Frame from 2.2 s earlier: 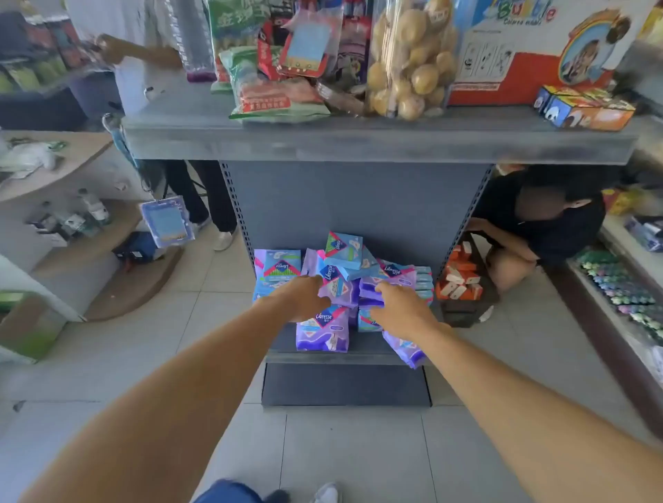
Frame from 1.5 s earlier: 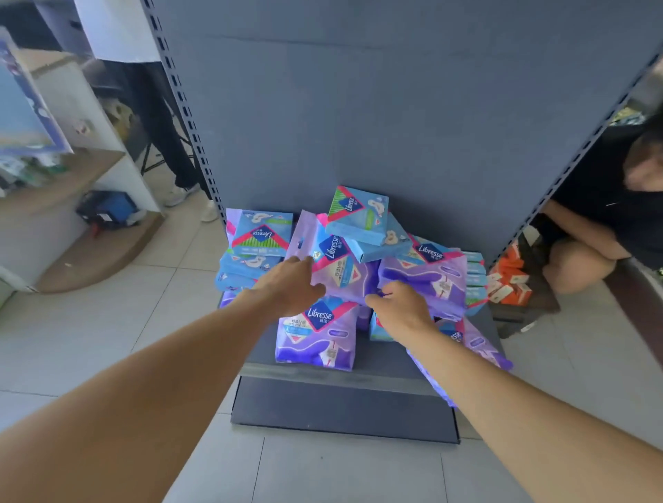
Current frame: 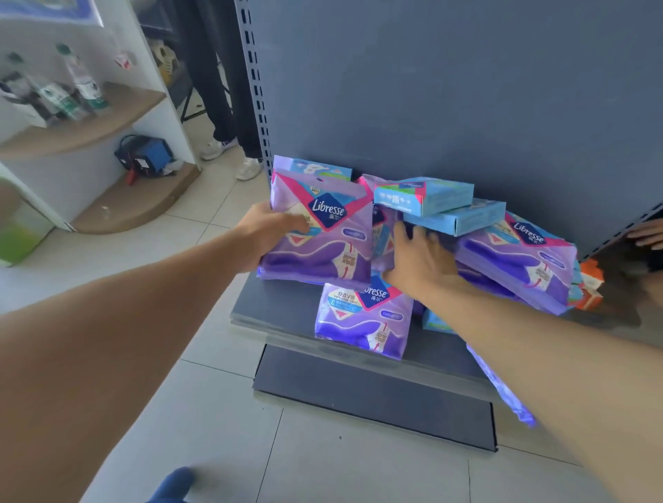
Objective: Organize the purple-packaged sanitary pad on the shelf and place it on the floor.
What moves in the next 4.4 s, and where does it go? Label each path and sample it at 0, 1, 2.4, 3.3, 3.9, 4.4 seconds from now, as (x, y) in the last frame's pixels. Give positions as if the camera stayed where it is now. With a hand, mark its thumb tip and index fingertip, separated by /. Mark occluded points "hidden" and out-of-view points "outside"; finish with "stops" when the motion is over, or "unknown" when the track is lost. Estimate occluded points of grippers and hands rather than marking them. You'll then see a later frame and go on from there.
purple sanitary pad packs: (319, 230) (297, 224) (420, 375) outside outside outside
left hand: (312, 232)/(309, 221) (292, 239)/(283, 216) (399, 364)/(373, 349) outside outside outside
right hand: (385, 276)/(401, 226) (371, 204)/(381, 221) (447, 402)/(468, 371) outside outside outside

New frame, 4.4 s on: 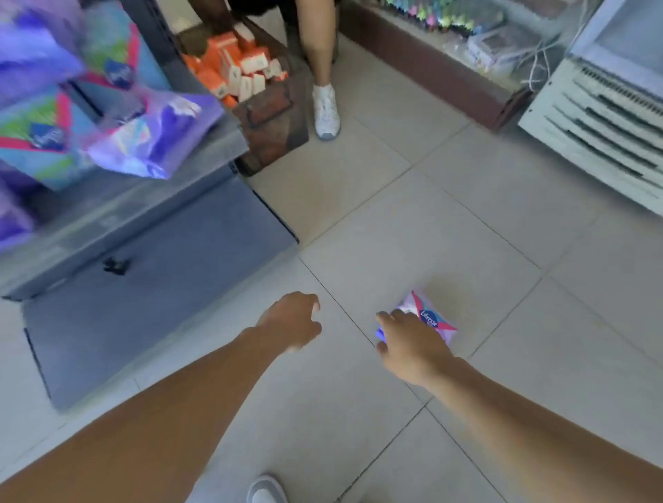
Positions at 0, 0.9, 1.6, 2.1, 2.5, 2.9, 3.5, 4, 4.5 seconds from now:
purple sanitary pad packs: (31, 52) (31, 52) (13, 30) (24, 40) (27, 105) (97, 113) (406, 294) (372, 310) (372, 285)
left hand: (313, 318)/(317, 303) outside outside outside outside (39, 130)/(19, 130) (365, 293)/(362, 228) (351, 305)/(354, 273) (354, 283)/(357, 262)
right hand: (382, 333)/(381, 318) outside/(7, 122) (12, 40)/(77, 34) (25, 60)/(61, 9) (24, 122)/(66, 53) (114, 110)/(142, 81) (428, 307)/(452, 304) (378, 324)/(398, 323) (379, 299)/(396, 295)

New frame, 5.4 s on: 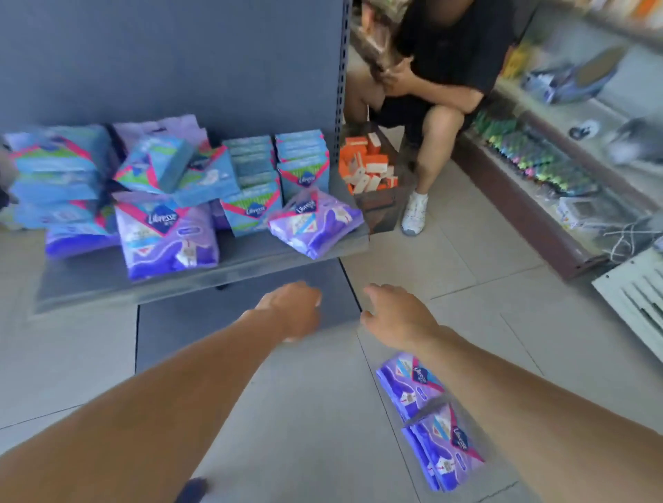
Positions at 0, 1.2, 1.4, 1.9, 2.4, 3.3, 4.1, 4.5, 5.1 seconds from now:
purple sanitary pad pack: (166, 234) (205, 242) (206, 242) (178, 244) (147, 261) hidden hidden hidden hidden
purple sanitary pad pack: (315, 222) (304, 218) (306, 219) (250, 222) (150, 305) (245, 319) (456, 471) outside outside
left hand: (312, 308)/(316, 302) (152, 250)/(130, 242) (155, 248)/(140, 242) (131, 262)/(109, 256) (135, 336)/(137, 317) (224, 340)/(218, 273) (419, 482)/(448, 420) outside outside
right hand: (366, 311)/(371, 302) (293, 250)/(295, 224) (302, 237)/(302, 231) (266, 244)/(261, 237) (139, 345)/(121, 333) (266, 322)/(284, 279) (465, 496)/(485, 452) outside outside

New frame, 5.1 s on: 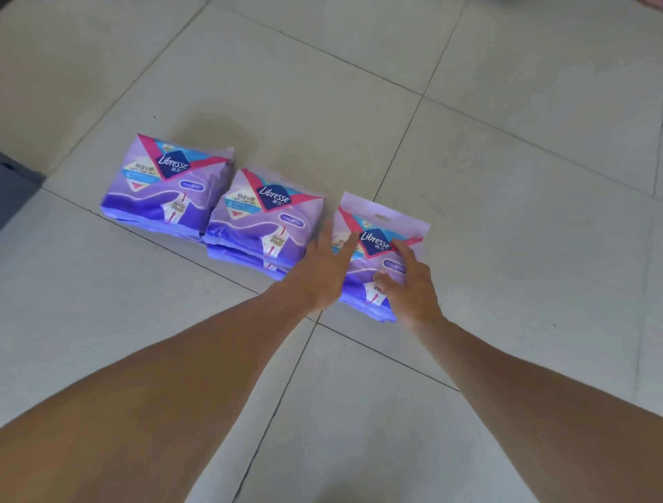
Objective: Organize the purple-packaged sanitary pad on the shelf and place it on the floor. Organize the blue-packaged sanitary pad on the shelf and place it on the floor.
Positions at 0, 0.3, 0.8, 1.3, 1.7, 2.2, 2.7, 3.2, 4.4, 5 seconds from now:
purple sanitary pad pack: (375, 255) (375, 254) (329, 260) stops
blue sanitary pad boxes: hidden hidden hidden hidden hidden hidden hidden hidden outside (174, 271)

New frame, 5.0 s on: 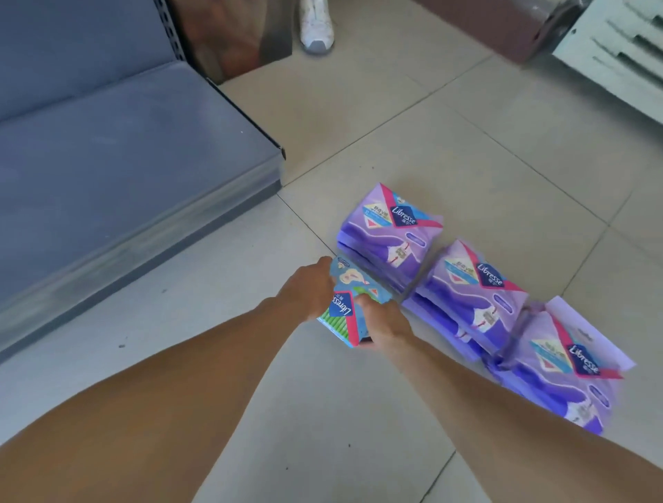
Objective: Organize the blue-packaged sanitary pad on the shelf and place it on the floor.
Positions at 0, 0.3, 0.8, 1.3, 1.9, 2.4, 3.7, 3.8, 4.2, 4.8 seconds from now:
blue sanitary pad boxes: (352, 301) (354, 295) (343, 288) stops
left hand: (330, 274)/(330, 269) (332, 272)/(332, 263) outside unknown
right hand: (353, 297)/(366, 303) (357, 291)/(366, 295) outside unknown

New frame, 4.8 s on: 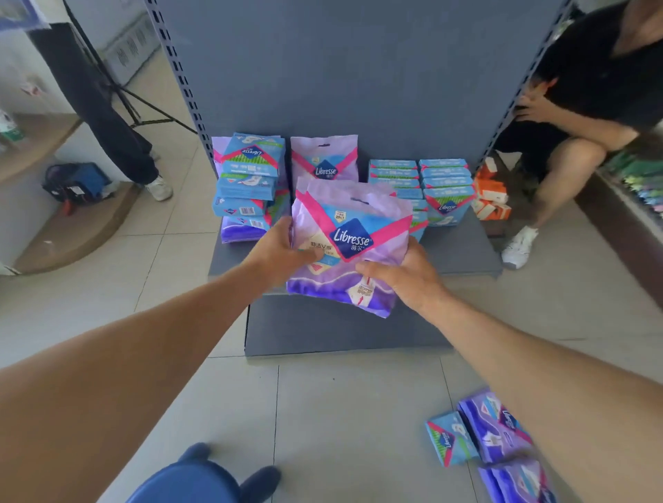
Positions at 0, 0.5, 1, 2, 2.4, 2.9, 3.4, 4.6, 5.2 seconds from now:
purple sanitary pad packs: (348, 245) (486, 415) outside outside outside stops
blue sanitary pad boxes: (251, 163) (251, 163) (251, 163) (251, 163) (251, 163) (251, 163) (251, 163) (255, 160) (333, 242)
left hand: (327, 253)/(309, 231) (461, 407)/(455, 358) outside/(513, 458) outside/(494, 499) (468, 445)/(471, 421) (320, 272)/(315, 249) (263, 248)/(249, 230) (226, 165)/(221, 157) (307, 227)/(306, 226)
right hand: (356, 265)/(365, 243) (496, 434)/(514, 421) outside outside (523, 488)/(528, 468) (409, 278)/(418, 259) (315, 225)/(332, 223) (262, 168)/(262, 164) (331, 237)/(342, 233)

